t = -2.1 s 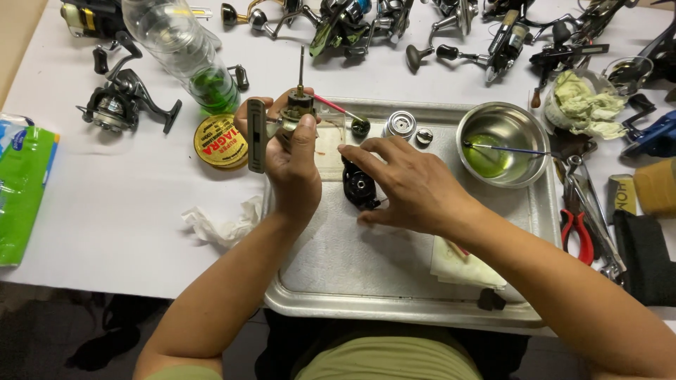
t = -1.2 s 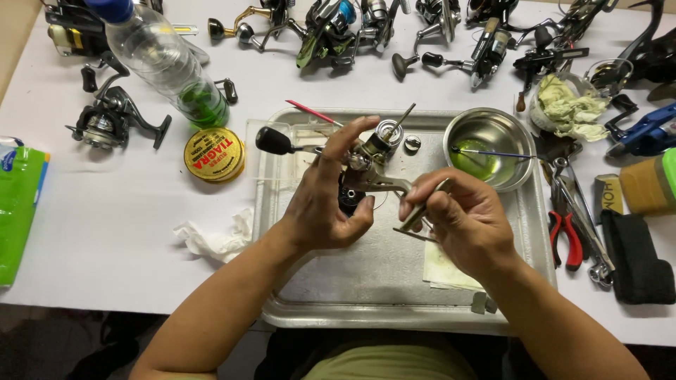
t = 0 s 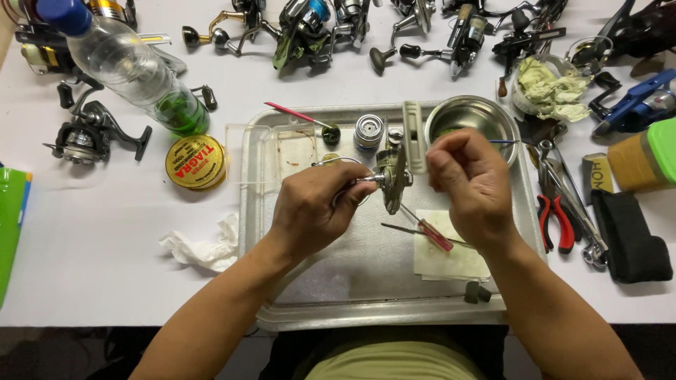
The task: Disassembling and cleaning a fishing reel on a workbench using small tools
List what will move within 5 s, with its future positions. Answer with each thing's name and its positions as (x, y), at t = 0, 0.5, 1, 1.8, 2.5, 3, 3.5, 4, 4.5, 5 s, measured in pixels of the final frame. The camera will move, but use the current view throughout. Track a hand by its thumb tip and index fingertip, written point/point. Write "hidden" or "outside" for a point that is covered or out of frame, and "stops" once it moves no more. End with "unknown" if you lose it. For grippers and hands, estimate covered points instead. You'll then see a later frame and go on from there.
silver spinning reel body with crank handle: (392, 179) (395, 180) (392, 179) (381, 195) (365, 194) stops
left hand: (373, 184)/(370, 176) (377, 190)/(373, 181) (371, 186)/(362, 175) (384, 207)/(387, 180) (369, 192)/(368, 173) (370, 192)/(366, 177) (368, 192)/(363, 180) (367, 187)/(362, 180) stops
right hand: (435, 156)/(424, 158) (410, 164)/(403, 186) (402, 172)/(400, 174) (396, 187)/(394, 182) (377, 197)/(378, 183) (378, 200)/(379, 186) (377, 203)/(380, 189) (375, 204)/(379, 188) (375, 208)/(379, 189) (379, 202)/(385, 189)

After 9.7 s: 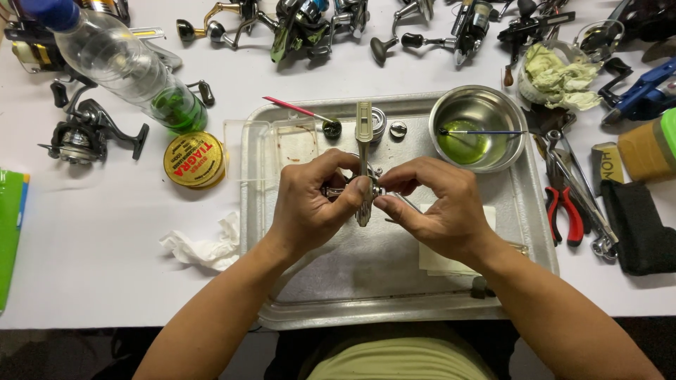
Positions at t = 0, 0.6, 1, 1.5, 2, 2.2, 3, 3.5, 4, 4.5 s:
right hand: (376, 198)/(381, 184) (375, 198)/(384, 181) (378, 198)/(382, 182) (377, 200)/(386, 184) (375, 200)/(383, 180) (374, 200)/(380, 185) (382, 188)/(382, 177) (381, 190)/(383, 182) (377, 196)/(384, 179) (385, 187)/(385, 172)

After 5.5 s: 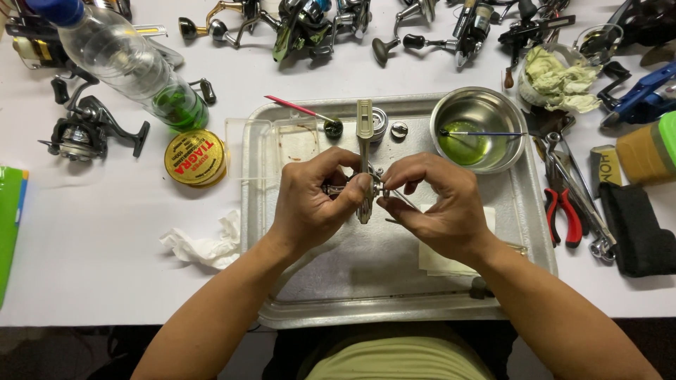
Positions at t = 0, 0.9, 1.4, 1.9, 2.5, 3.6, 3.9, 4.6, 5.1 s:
right hand: (378, 198)/(386, 187) (382, 193)/(386, 168) (380, 196)/(384, 179) (379, 197)/(385, 178) (378, 197)/(382, 185) (378, 197)/(381, 189) (382, 189)/(383, 178) stops

